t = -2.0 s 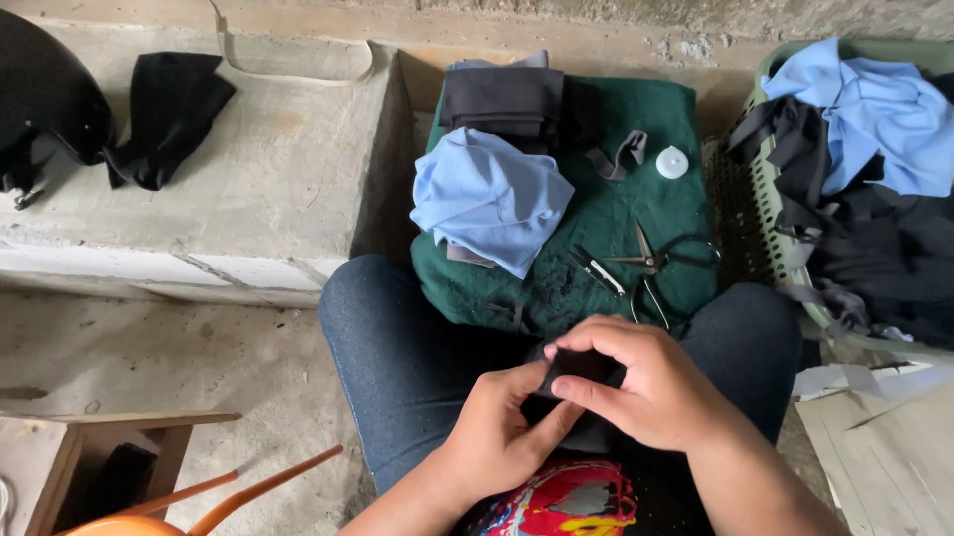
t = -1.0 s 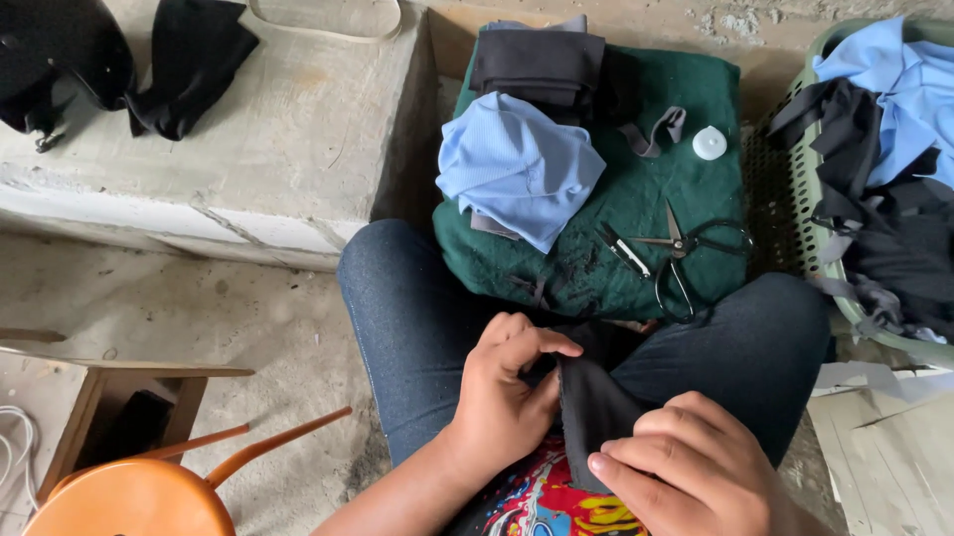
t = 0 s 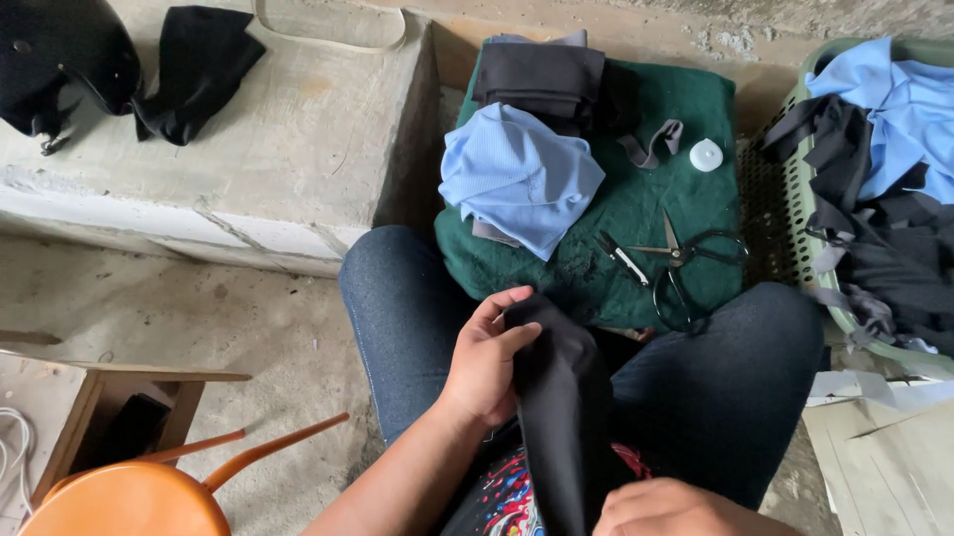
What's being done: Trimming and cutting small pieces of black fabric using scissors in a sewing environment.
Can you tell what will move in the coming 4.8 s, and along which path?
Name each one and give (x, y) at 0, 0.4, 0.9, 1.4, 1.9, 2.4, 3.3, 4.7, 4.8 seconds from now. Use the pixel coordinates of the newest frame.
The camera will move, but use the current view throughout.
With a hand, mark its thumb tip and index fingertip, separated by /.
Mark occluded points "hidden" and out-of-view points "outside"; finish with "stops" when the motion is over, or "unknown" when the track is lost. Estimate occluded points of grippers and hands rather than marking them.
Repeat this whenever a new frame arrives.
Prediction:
dark gray-black fabric strip: (566, 417) (566, 418) (656, 351) (645, 327) (583, 371) (612, 369) (624, 311) (564, 325) (557, 318)
left hand: (537, 327)/(529, 293) (530, 341)/(543, 312) (503, 353)/(524, 322) (526, 353)/(512, 356) (579, 372)/(560, 379) (546, 366)/(549, 340) (448, 318)/(424, 343) (519, 358)/(538, 304) (470, 324)/(483, 279)
right hand: (589, 531)/outside (620, 492)/(627, 482) (795, 284)/(803, 272) (766, 270)/(775, 266) (594, 382)/(599, 378) (670, 370)/(675, 363) (842, 255)/(853, 253) (601, 314)/(607, 306) (650, 293)/(653, 285)

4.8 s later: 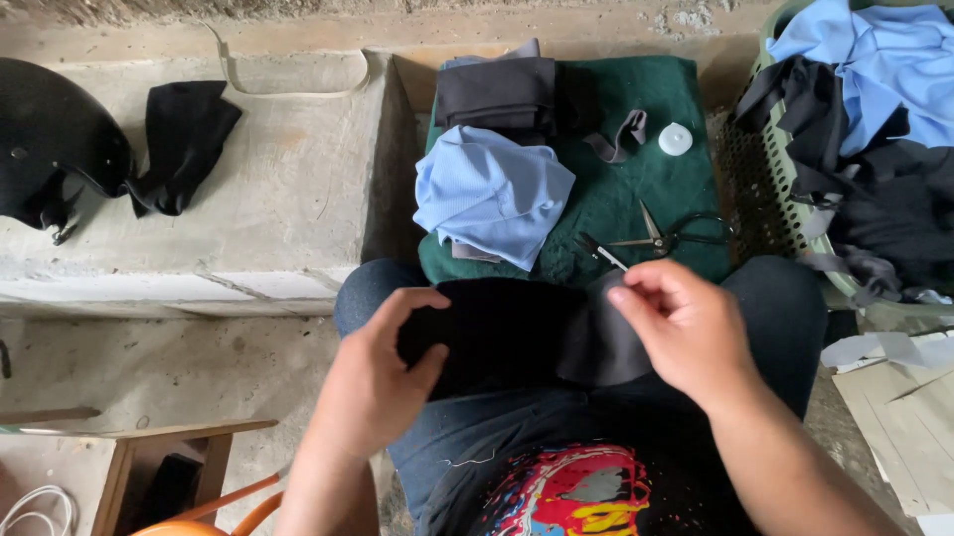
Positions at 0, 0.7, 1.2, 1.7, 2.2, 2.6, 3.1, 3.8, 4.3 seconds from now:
dark gray-black fabric strip: (525, 335) (557, 381) (554, 364) (552, 350) (549, 347) (569, 387) (592, 385) (594, 408) (592, 410)
left hand: (438, 355)/(444, 309) (550, 385)/(545, 329) (552, 382)/(530, 347) (570, 389)/(565, 373) (567, 394)/(579, 375) (553, 385)/(535, 346) (553, 379)/(553, 373) (580, 441)/(574, 413) (572, 427)/(567, 416)
right hand: (617, 296)/(620, 286) (567, 359)/(577, 316) (566, 371)/(570, 365) (576, 369)/(577, 357) (574, 372)/(579, 358) (596, 391)/(585, 379) (610, 412)/(639, 367) (616, 424)/(616, 406) (618, 424)/(615, 406)

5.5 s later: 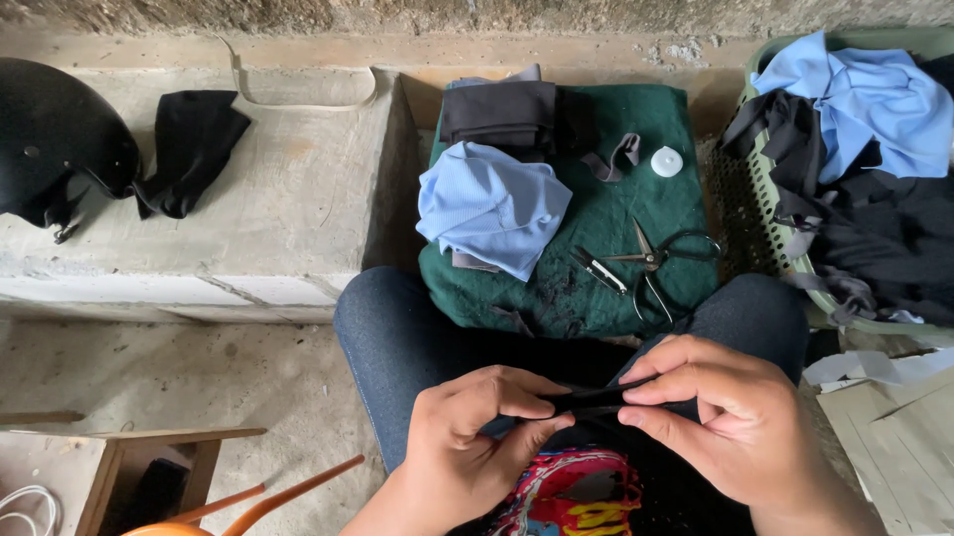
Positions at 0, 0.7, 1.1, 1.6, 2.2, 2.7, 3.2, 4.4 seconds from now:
dark gray-black fabric strip: (593, 402) (597, 410) (596, 408) (594, 406) (608, 417) (601, 413) (586, 403) (573, 382)
left hand: (568, 422)/(549, 417) (561, 420)/(566, 420) (562, 418)/(554, 385) (555, 411)/(541, 372) (557, 430)/(552, 388) (546, 410)/(553, 407) (540, 390)/(532, 365) (532, 381)/(525, 396)
right hand: (622, 419)/(633, 401) (627, 416)/(634, 392) (631, 414)/(634, 381) (642, 414)/(649, 378) (653, 431)/(670, 394) (649, 422)/(658, 387) (631, 404)/(622, 363) (616, 391)/(616, 377)

